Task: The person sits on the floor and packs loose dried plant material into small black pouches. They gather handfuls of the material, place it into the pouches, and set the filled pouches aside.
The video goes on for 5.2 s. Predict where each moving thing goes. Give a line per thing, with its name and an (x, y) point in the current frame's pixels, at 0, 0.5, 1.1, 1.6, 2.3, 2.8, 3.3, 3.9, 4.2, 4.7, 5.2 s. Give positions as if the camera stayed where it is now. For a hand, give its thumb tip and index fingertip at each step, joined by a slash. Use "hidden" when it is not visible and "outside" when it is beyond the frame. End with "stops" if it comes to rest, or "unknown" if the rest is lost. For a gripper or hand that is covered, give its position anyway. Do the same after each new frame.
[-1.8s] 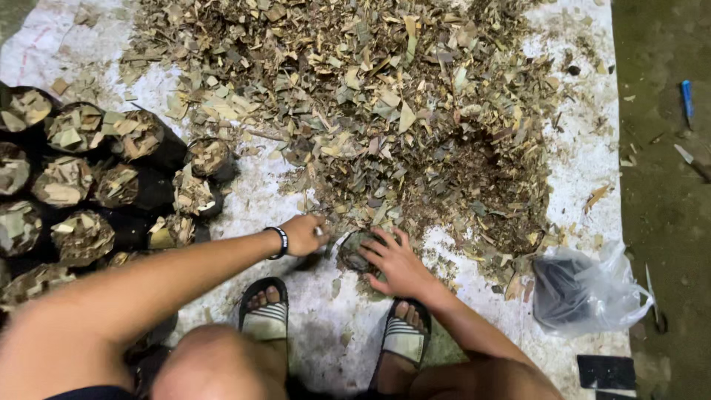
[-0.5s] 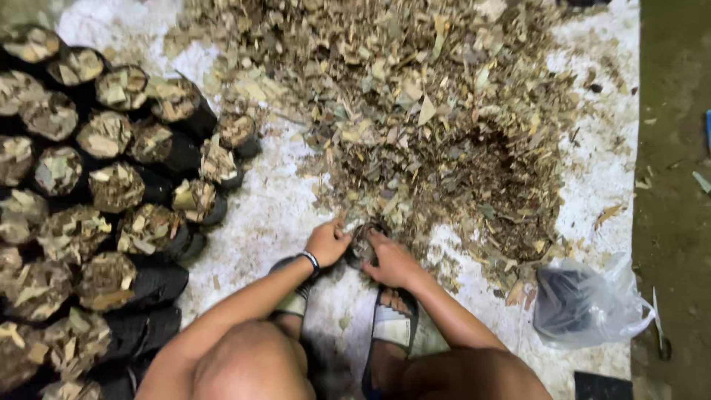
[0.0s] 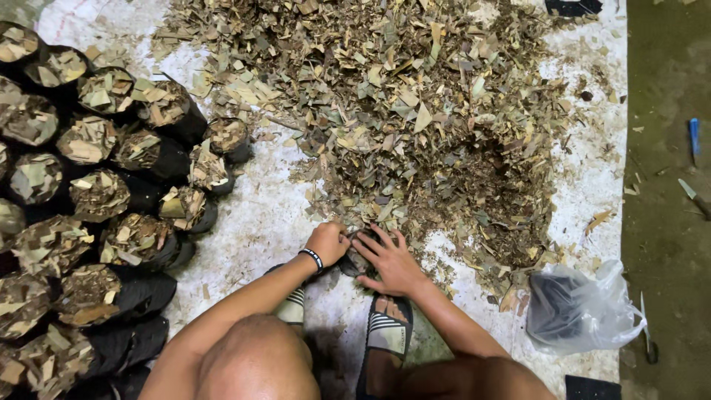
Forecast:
handful of dried leaves: hidden hidden hidden hidden hidden hidden (406, 222) (364, 229) hidden hidden hidden
left hand: (348, 238)/(344, 234) (347, 227)/(348, 222) (349, 226)/(349, 222) (362, 227)/(362, 223) (344, 229)/(345, 219) (352, 232)/(348, 223) (356, 226)/(358, 221) (349, 233)/(343, 225) (352, 235)/(350, 236) (343, 229)/(351, 218) (343, 239)/(343, 228)
right hand: (357, 278)/(355, 239) (357, 269)/(358, 235) (354, 261)/(358, 229) (354, 261)/(367, 226) (359, 262)/(364, 227) (399, 241)/(382, 204) (402, 232)/(398, 218) (362, 281)/(364, 233) (355, 289)/(361, 255) (356, 273)/(353, 247) (383, 244)/(379, 226)

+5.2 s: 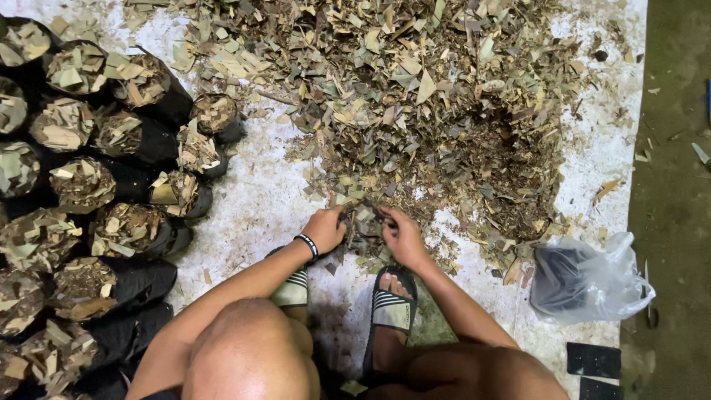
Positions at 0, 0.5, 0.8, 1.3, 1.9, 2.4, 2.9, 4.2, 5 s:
thin bent twig: hidden hidden hidden hidden hidden hidden (345, 186) (271, 163) (271, 163)
left hand: (343, 224)/(342, 212) (350, 217)/(353, 210) (354, 215)/(356, 210) (357, 213)/(360, 211) (353, 227)/(351, 205) (361, 227)/(356, 215) (356, 189)/(353, 189) (352, 225)/(347, 224) (353, 230)/(359, 206)
right hand: (385, 230)/(380, 210) (358, 253)/(365, 220) (359, 257)/(363, 225) (352, 248)/(366, 217) (380, 236)/(384, 212) (382, 237)/(381, 216) (378, 236)/(379, 216) (355, 260)/(358, 225) (412, 218)/(420, 206)

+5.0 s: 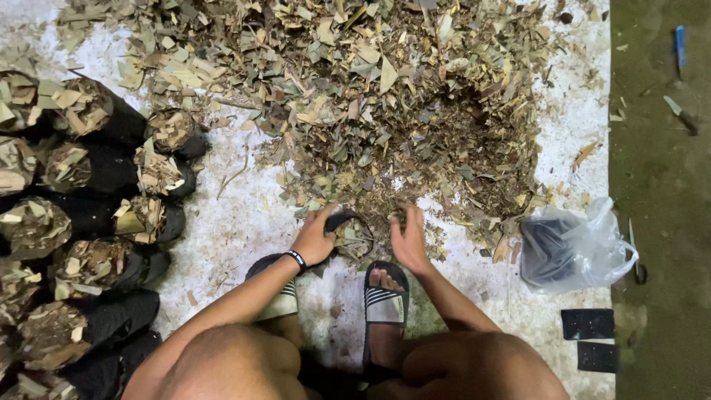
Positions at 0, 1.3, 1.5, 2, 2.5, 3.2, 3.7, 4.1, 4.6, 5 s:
small black plastic pouch: (352, 234) (351, 219) (346, 220) (345, 222) (344, 219) (359, 222) (361, 220) (363, 219) (362, 226) (358, 223)
handful of dried leaves: (398, 217) (384, 202) (346, 211) hidden hidden hidden hidden hidden hidden hidden
left hand: (333, 231)/(336, 205) (343, 232)/(327, 221) (336, 233)/(330, 235) (330, 214)/(325, 217) (331, 222)/(323, 223) (350, 235)/(337, 224) (356, 201)/(356, 195) (361, 199)/(362, 196) (354, 199)/(348, 190) (346, 231)/(342, 218)
right hand: (390, 213)/(398, 198) (381, 207)/(383, 192) (355, 225)/(345, 213) (354, 229)/(338, 206) (344, 252)/(344, 217) (377, 217)/(380, 189) (353, 248)/(370, 211) (346, 247)/(366, 207) (349, 254)/(358, 208) (359, 242)/(368, 217)

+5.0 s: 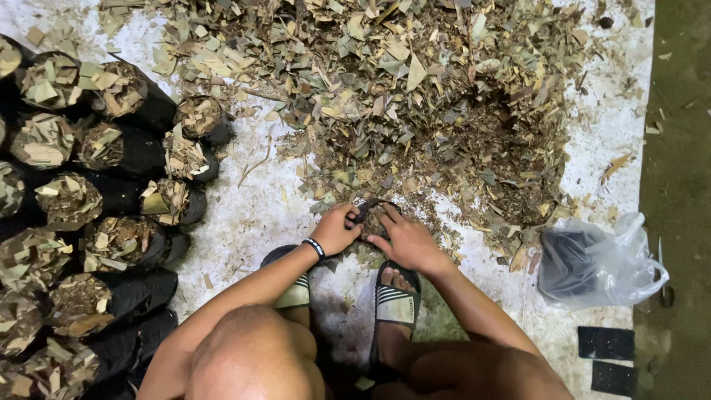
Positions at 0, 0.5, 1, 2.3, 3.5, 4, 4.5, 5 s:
left hand: (361, 228)/(357, 215) (356, 214)/(353, 214) (359, 204)/(359, 201) (370, 223)/(357, 203) (376, 209)/(376, 208) (370, 214)/(370, 212) (356, 214)/(352, 214) (370, 212)/(373, 197)
right hand: (373, 240)/(384, 216) (368, 255)/(363, 219) (374, 251)/(369, 222) (397, 229)/(398, 214) (360, 257)/(379, 216) (355, 250)/(373, 217) (412, 189)/(421, 166) (425, 182)/(412, 163)

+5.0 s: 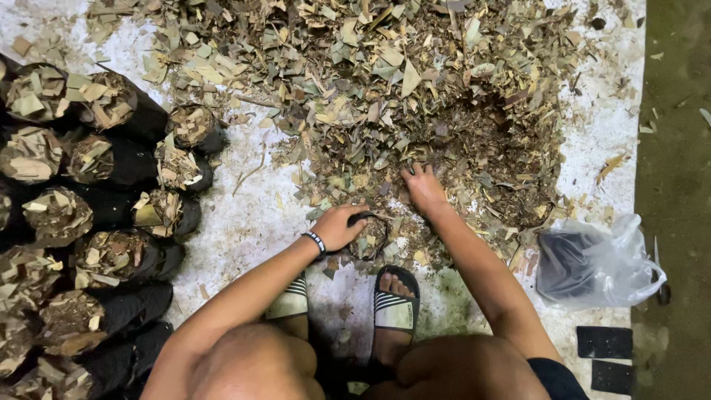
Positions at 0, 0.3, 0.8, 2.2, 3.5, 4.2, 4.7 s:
small black plastic pouch: (366, 233) (364, 230) (352, 238) (357, 234) (351, 227) (352, 225) (346, 236)
handful of dried leaves: (416, 167) (406, 193) (352, 229) hidden hidden hidden hidden
left hand: (363, 223)/(366, 208) (351, 214)/(353, 206) (340, 238)/(338, 224) (346, 217)/(354, 210) (337, 222)/(337, 215) (345, 210)/(347, 203) (337, 226)/(335, 215)
right hand: (418, 189)/(405, 169) (406, 202)/(404, 182) (374, 244)/(350, 232) (358, 272)/(354, 241) (366, 247)/(362, 221) (350, 255)/(352, 214) (345, 261)/(354, 226)

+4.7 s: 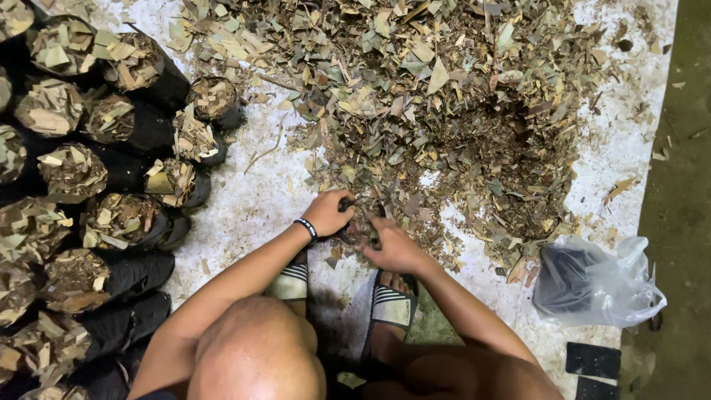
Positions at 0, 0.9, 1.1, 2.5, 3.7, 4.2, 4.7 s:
left hand: (353, 209)/(351, 198) (360, 203)/(362, 202) (361, 205)/(363, 205) (358, 205)/(355, 208) (344, 225)/(342, 212) (349, 218)/(344, 210) (349, 215)/(348, 207)
right hand: (360, 244)/(371, 211) (347, 254)/(361, 209) (349, 255)/(360, 213) (352, 256)/(359, 212) (358, 242)/(350, 205) (358, 255)/(356, 223) (348, 260)/(352, 223)

